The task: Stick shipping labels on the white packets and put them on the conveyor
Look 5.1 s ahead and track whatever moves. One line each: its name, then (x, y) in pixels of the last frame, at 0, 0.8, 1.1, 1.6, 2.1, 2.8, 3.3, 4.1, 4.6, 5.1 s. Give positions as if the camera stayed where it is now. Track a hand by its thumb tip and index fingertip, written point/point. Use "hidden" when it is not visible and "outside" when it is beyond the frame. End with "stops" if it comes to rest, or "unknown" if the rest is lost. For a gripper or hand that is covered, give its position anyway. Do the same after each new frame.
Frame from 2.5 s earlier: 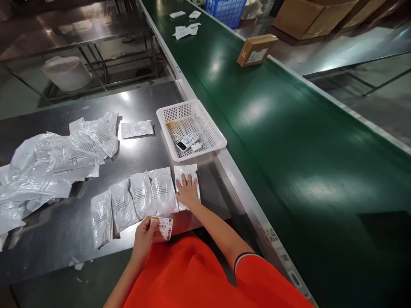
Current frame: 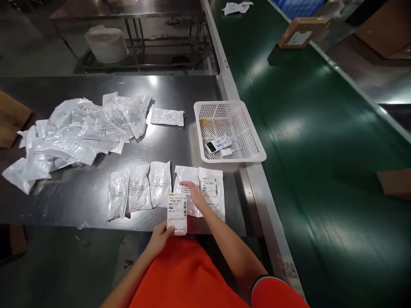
strip of shipping labels: (177, 214) (183, 217) (185, 217) (167, 220) (162, 221) (157, 213) (138, 222) (121, 217) (131, 216) (139, 226)
white plastic packet: (161, 183) (161, 183) (161, 183) (161, 183) (161, 183) (161, 183) (163, 181) (170, 185) stops
left hand: (176, 225)/(179, 224) (180, 202)/(177, 212) (183, 216)/(183, 221) (167, 234)/(170, 232) (161, 233)/(167, 232) (152, 209)/(152, 218) (139, 233)/(146, 233) (117, 231)/(126, 224) (129, 210)/(132, 207) (136, 238)/(141, 242)
right hand: (183, 184)/(178, 183) (181, 202)/(182, 203) (184, 177)/(184, 180) (175, 191)/(175, 179) (164, 198)/(163, 194) (157, 173)/(158, 175) (153, 182)/(155, 171) (140, 188)/(140, 184) (132, 206)/(131, 206) (144, 174)/(146, 174)

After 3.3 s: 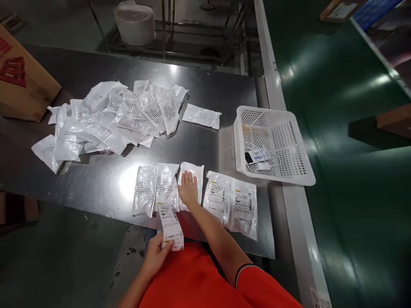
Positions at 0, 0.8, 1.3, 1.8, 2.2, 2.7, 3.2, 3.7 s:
strip of shipping labels: (170, 227) (155, 219) (167, 220) (168, 230) (159, 230) (133, 225) (130, 225) (136, 223)
white plastic packet: (191, 185) (199, 190) stops
white plastic packet: (167, 186) (175, 191) stops
left hand: (174, 241)/(177, 239) (153, 234)/(159, 227) (166, 215)/(165, 210) (168, 243)/(169, 247) (156, 247)/(161, 242) (133, 242)/(138, 236) (124, 236)/(130, 225) (130, 221)/(139, 223)
right hand: (180, 184)/(183, 172) (172, 191)/(170, 185) (169, 210)/(166, 210) (174, 175)/(174, 174) (163, 193)/(166, 180) (173, 182)/(181, 175) (129, 213)/(131, 210) (142, 182)/(142, 184)

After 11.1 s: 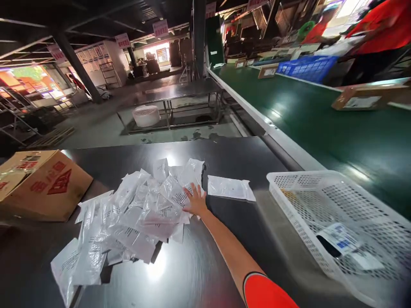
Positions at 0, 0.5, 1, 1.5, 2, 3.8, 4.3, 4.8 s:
white plastic packet: (231, 188) (231, 188) (231, 188) (231, 188) (231, 188) (264, 273) outside hidden
white plastic packet: (175, 193) (190, 240) outside outside outside outside stops
white plastic packet: (190, 182) (222, 251) outside outside outside outside stops
white plastic packet: hidden (194, 194) (194, 194) (194, 194) (200, 200) outside outside outside
right hand: (184, 211)/(185, 190) (200, 260)/(205, 243) outside/(210, 304) outside/(188, 291) (204, 219)/(201, 206) (277, 301)/(263, 276) outside unknown

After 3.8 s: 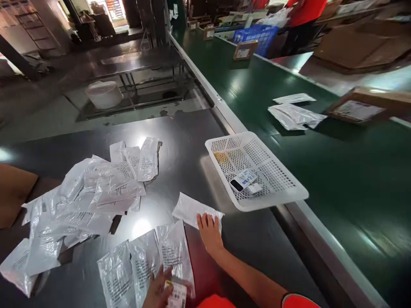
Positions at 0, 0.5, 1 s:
strip of shipping labels: (176, 295) outside outside
white plastic packet: (197, 213) (209, 253) hidden
left hand: (172, 288)/(173, 270) (158, 297)/(160, 275) outside/(143, 298)
right hand: (203, 227)/(197, 215) (234, 288)/(217, 267) unknown

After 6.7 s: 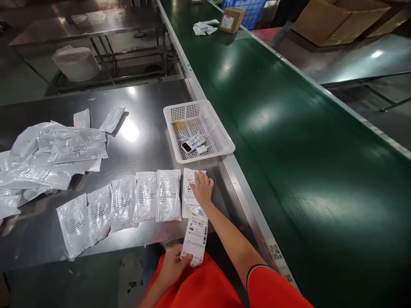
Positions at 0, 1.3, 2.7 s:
strip of shipping labels: (195, 238) (173, 225) (158, 238)
white plastic packet: (194, 192) (209, 192) (209, 192)
left hand: (193, 255)/(194, 257) (172, 243)/(176, 237) (158, 256)/(161, 252)
right hand: (191, 185)/(193, 176) (192, 197)/(188, 190) (161, 198)/(162, 184)

